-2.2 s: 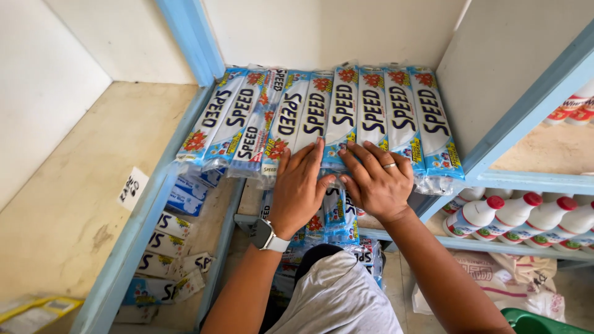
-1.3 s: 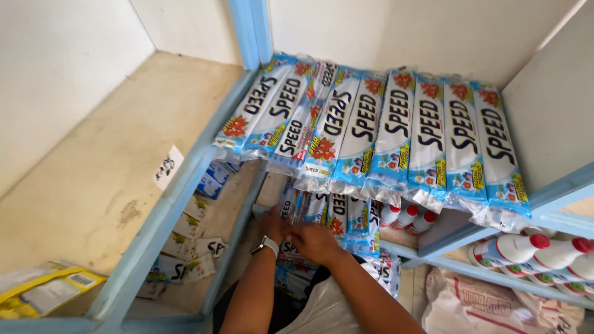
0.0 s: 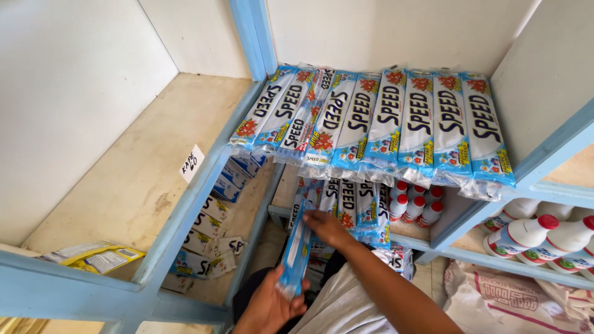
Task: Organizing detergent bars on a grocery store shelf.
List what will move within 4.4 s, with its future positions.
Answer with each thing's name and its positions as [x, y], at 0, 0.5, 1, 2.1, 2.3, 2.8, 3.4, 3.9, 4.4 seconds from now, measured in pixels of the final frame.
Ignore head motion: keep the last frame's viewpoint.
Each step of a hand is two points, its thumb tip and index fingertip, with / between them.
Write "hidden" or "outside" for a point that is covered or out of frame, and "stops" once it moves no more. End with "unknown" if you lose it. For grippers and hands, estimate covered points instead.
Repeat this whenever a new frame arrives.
white and red Speed detergent bar: [296, 250] [294, 249] [322, 216] [353, 146] [359, 123] [364, 105] [357, 113] stops
right hand: [307, 216]/[309, 211] [296, 269]/[289, 243] [329, 212]/[327, 184] [325, 229]/[320, 190] [332, 201]/[329, 168] [349, 166]/[346, 144] [323, 253]/[310, 239] [312, 255]/[308, 246] [309, 251]/[302, 242]

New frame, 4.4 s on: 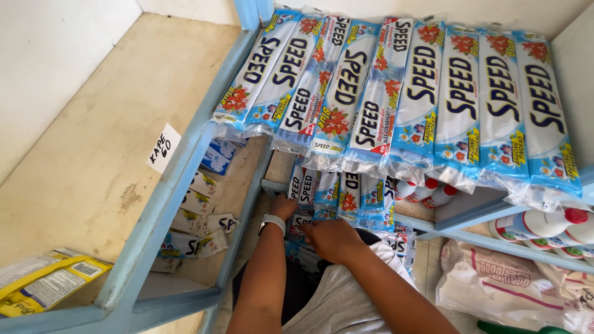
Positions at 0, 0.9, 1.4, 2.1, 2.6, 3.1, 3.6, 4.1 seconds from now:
white and red Speed detergent bar: [296, 184] [273, 211] [290, 241] [313, 171] [333, 116] [349, 76] [354, 72] [354, 72]
left hand: [294, 200]/[290, 202] [251, 242]/[260, 239] unknown
right hand: [309, 240]/[300, 228] [308, 199]/[310, 208] [308, 223]/[286, 195] [332, 178]/[306, 160] [346, 179]/[324, 153] [341, 181]/[327, 153] [334, 180]/[326, 147] [348, 173]/[342, 158]

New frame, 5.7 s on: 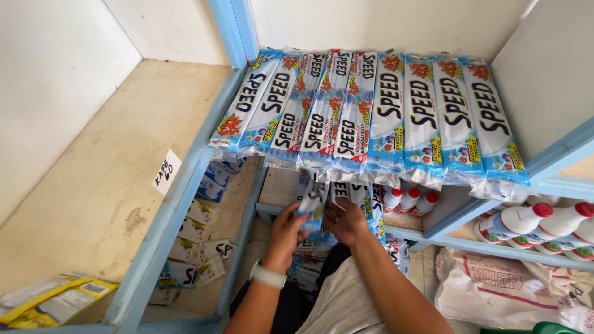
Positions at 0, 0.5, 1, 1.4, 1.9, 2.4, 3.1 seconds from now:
blue and white Speed detergent bar: [313, 201] [280, 273] [265, 225] [282, 162] [301, 121] [305, 106] [305, 108]
right hand: [340, 199]/[335, 197] [290, 260]/[277, 242] [285, 187]/[273, 175] [297, 191]/[285, 173] [314, 191]/[301, 169] [311, 191]/[299, 167] [329, 206]/[327, 198]

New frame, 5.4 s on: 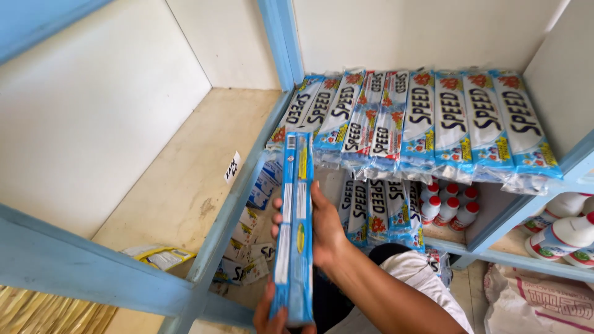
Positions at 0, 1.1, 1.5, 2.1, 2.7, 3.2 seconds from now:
blue Speed detergent bar with barcode: [295, 227] [307, 130] [315, 112] [317, 112] [318, 120] [318, 120]
left hand: [308, 319]/[276, 298] [301, 176]/[275, 151] [314, 150]/[284, 126] [319, 154]/[286, 137] [377, 226]/[367, 215] [388, 237]/[379, 235]
right hand: [317, 182]/[283, 192] [324, 153]/[295, 155] [327, 161]/[309, 158] [341, 186]/[326, 183] [411, 201]/[407, 196] [400, 206]/[399, 203]

